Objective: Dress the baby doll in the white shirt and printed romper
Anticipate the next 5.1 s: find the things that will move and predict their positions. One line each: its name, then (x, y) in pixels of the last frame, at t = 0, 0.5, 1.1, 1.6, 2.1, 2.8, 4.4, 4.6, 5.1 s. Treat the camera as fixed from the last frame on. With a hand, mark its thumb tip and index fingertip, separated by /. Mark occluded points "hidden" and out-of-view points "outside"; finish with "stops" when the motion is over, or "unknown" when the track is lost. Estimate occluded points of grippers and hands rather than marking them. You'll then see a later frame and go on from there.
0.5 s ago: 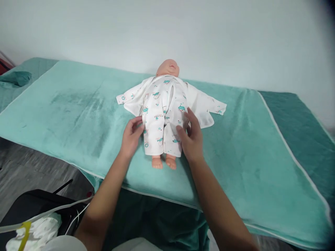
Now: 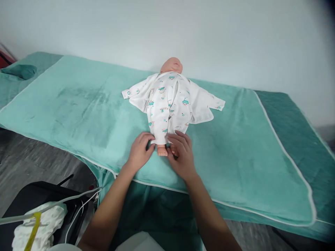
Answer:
printed romper pants: (168, 110) (169, 110) (171, 111) (172, 110) (175, 111) (176, 113) (172, 116) stops
left hand: (154, 143)/(155, 140) (153, 144)/(155, 143) (154, 151)/(151, 152) (168, 149)/(173, 143) (175, 147)/(180, 144) (170, 153)/(175, 154) (149, 116)/(148, 119) (143, 117)/(146, 120) (135, 104)/(131, 104)
right hand: (169, 147)/(166, 139) (167, 145)/(165, 145) (170, 151)/(168, 150) (180, 148)/(180, 143) (187, 150)/(186, 152) (186, 159)/(186, 159) (182, 124)/(177, 124) (186, 125)/(181, 128) (202, 109)/(205, 114)

